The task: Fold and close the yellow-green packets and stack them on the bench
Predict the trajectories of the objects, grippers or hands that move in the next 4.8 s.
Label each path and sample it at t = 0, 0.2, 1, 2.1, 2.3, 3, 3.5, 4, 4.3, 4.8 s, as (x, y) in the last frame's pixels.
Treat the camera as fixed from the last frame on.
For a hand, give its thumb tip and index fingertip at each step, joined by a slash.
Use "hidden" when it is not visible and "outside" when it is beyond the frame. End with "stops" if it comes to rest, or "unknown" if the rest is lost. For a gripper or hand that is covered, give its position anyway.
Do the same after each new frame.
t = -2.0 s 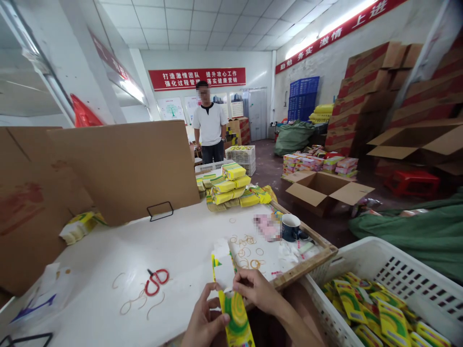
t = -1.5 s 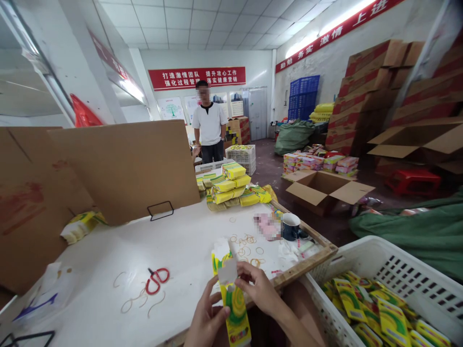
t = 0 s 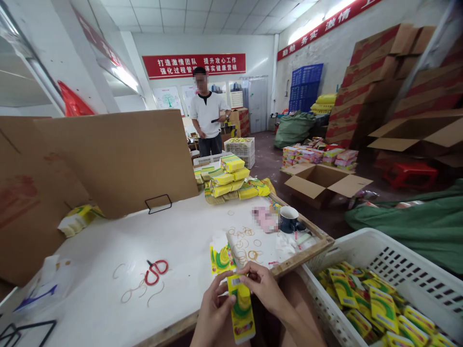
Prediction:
yellow-green packet: (221, 257) (221, 257) (223, 252) (234, 253) (240, 251) (242, 276) (242, 273) (244, 291) (243, 287) (244, 282)
left hand: (237, 294)/(237, 273) (236, 285)/(239, 277) (230, 262)/(221, 242) (231, 280)/(238, 273) (234, 276)/(234, 260) (234, 278)/(242, 275) (239, 277)/(225, 255) (242, 299)/(238, 279) (242, 294)/(238, 269) (244, 289)/(241, 268)

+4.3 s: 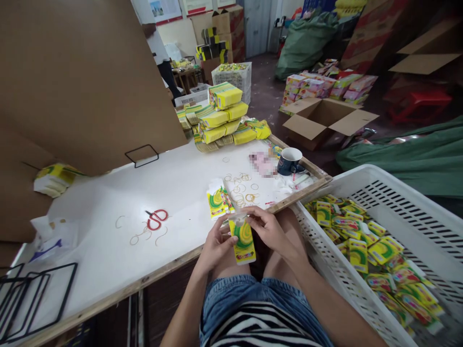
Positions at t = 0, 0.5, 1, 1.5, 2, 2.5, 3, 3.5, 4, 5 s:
yellow-green packet: (243, 240) (241, 232) (262, 222) hidden hidden hidden hidden hidden hidden hidden
yellow-green packet: (218, 200) (218, 200) (218, 200) (219, 200) (220, 206) (220, 208) (224, 223) (229, 219) (224, 234) (235, 247)
left hand: (239, 237)/(233, 215) (240, 232)/(236, 213) (238, 227)/(234, 211) (214, 208)/(212, 207) (215, 213)/(213, 212) (213, 211)/(209, 205) (221, 222)/(227, 220) (228, 218)/(233, 219) (227, 225)/(227, 228) (236, 244)/(227, 220)
right hand: (247, 217)/(242, 210) (245, 223)/(238, 212) (274, 211)/(268, 205) (274, 214)/(271, 212) (220, 207)/(218, 195) (219, 199)/(219, 198) (223, 208)/(224, 211) (236, 212)/(235, 214) (234, 225)/(236, 233) (243, 224)/(238, 212)

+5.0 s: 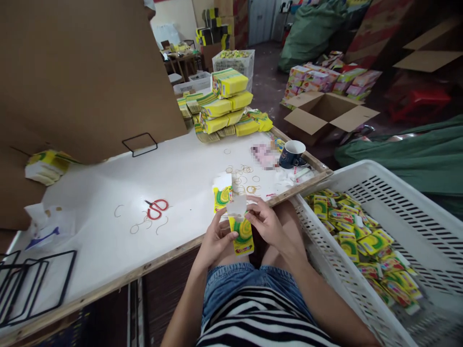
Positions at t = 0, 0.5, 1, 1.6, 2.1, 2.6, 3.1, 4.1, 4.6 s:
yellow-green packet: (242, 233) (243, 228) (312, 197) hidden hidden hidden hidden hidden hidden
yellow-green packet: (222, 197) (222, 197) (223, 197) (239, 203) (245, 228) (249, 225) (253, 236) (254, 226) (253, 228)
left hand: (239, 233)/(229, 209) (242, 228)/(236, 210) (231, 208)/(221, 196) (233, 213)/(229, 217) (243, 220)/(249, 218) (246, 220)/(232, 204) (252, 231)/(243, 210) (254, 224)/(248, 209) (253, 227)/(251, 211)
right hand: (246, 213)/(241, 202) (243, 219)/(241, 208) (299, 201)/(306, 194) (243, 212)/(239, 196) (248, 213)/(251, 202) (256, 215)/(255, 202) (260, 214)/(256, 203) (258, 222)/(257, 206) (258, 224)/(257, 211)

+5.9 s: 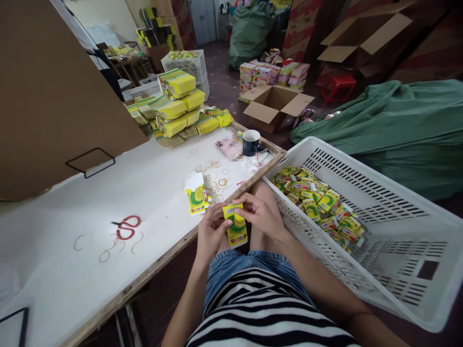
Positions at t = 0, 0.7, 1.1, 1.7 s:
yellow-green packet: (197, 197) (195, 194) (220, 207) (223, 234)
left hand: (233, 221)/(227, 206) (194, 203)/(190, 202) (213, 211)/(211, 214) (224, 231)/(235, 219)
right hand: (236, 210)/(233, 206) (278, 196)/(275, 195) (234, 208)/(227, 195) (225, 219)/(227, 210)

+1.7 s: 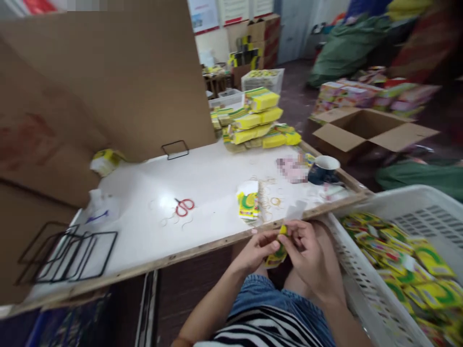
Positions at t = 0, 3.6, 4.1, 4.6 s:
yellow-green packet: (277, 249) hidden hidden (307, 210)
black-handled scissors: hidden hidden outside (85, 216)
left hand: (279, 246)/(289, 239) outside unknown

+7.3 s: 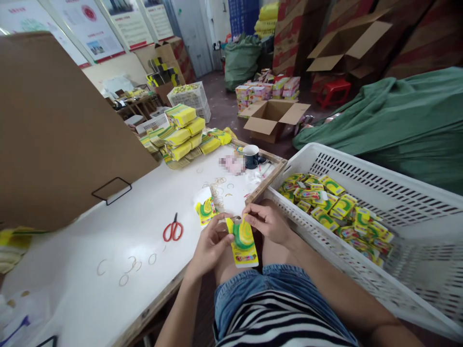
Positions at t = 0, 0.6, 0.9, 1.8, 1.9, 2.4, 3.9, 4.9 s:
yellow-green packet: (243, 240) (243, 221) (244, 220) (312, 192) (326, 180) hidden hidden hidden
yellow-green packet: (205, 209) (205, 209) (205, 209) (207, 206) (207, 210) (230, 224) (244, 232) (252, 234)
left hand: (236, 236)/(233, 218) (238, 220)/(235, 203) (242, 220)/(238, 202) (218, 209)/(211, 202) (208, 215)/(202, 213) (231, 232)/(228, 238) (241, 224)/(248, 224) (251, 226)/(244, 208)
right hand: (243, 217)/(244, 222) (248, 211)/(241, 204) (248, 212)/(244, 200) (295, 193)/(296, 186) (296, 196)/(297, 190) (232, 226)/(225, 210) (245, 220)/(247, 211) (259, 211)/(254, 215)

